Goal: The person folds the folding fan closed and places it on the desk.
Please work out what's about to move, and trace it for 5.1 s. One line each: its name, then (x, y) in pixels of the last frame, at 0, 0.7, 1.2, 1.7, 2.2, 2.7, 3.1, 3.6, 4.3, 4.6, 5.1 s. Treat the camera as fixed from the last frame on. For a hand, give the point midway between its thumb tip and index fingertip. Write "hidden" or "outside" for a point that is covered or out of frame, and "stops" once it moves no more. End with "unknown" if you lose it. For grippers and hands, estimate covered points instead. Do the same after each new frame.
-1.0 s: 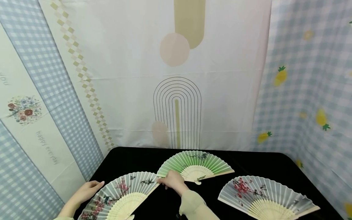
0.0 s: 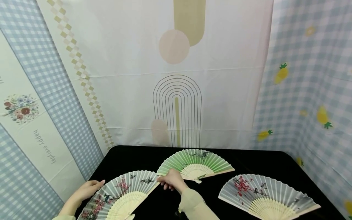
white folding fan with pink blossoms and birds: (122, 194) (124, 195) (125, 193) (126, 186) (135, 171) (149, 155) (161, 144) (177, 131) (162, 134) (166, 133) (166, 135)
right hand: (161, 182) (160, 178) (159, 177) (163, 166) (175, 157) (190, 143) (206, 135) (223, 130) (224, 131) (227, 131) (213, 138)

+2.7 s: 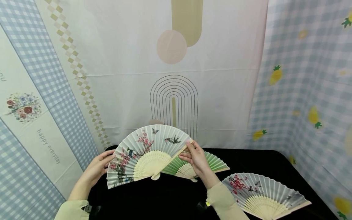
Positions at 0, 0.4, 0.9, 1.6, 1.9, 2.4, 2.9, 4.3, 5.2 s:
white folding fan with pink blossoms and birds: (147, 153) (161, 141) (174, 131) (174, 130) (176, 130) (178, 131) (178, 132) (174, 137) (174, 142)
left hand: (117, 152) (124, 143) (131, 139) (138, 146) stops
right hand: (187, 142) (203, 134) (219, 130) (220, 130) (223, 130) (209, 137) (196, 146) (191, 153) (190, 155)

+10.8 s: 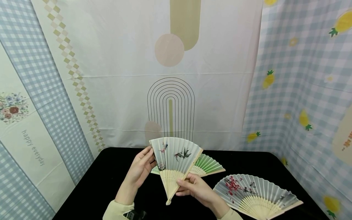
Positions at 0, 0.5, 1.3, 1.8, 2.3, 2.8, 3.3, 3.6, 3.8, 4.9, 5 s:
left hand: (157, 146) (157, 146) (159, 147) (159, 148) (160, 149) (162, 150) (163, 153) (163, 153) (162, 151) (160, 149) (160, 150)
right hand: (177, 180) (175, 181) (173, 183) (174, 183) (174, 183) (173, 184) (172, 186) (172, 185) (172, 183) (168, 188) (168, 188)

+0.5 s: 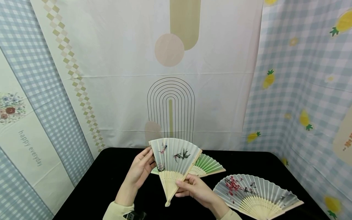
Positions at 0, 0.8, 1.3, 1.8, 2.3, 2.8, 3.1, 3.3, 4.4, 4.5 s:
left hand: (157, 147) (159, 148) (159, 148) (160, 149) (162, 150) (163, 153) (163, 153) (162, 152) (160, 150) (160, 150)
right hand: (176, 182) (173, 184) (174, 184) (174, 183) (173, 185) (172, 187) (172, 185) (172, 184) (169, 188) (169, 189)

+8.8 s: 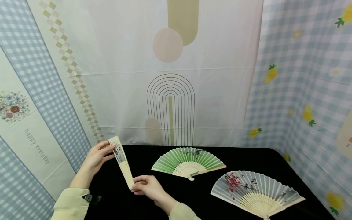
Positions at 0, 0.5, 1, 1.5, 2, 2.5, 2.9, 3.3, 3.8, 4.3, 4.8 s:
white folding fan with pink blossoms and birds: (123, 162) (124, 170) (126, 176) (127, 179) (128, 181) stops
left hand: (116, 142) (119, 150) (121, 158) (121, 162) (120, 163) (120, 164) (120, 165) (118, 159) (129, 145) (149, 149) (154, 154)
right hand: (134, 184) (132, 191) (133, 195) (134, 198) (134, 199) (134, 200) (135, 201) (140, 195) (167, 165) (195, 158) (214, 157)

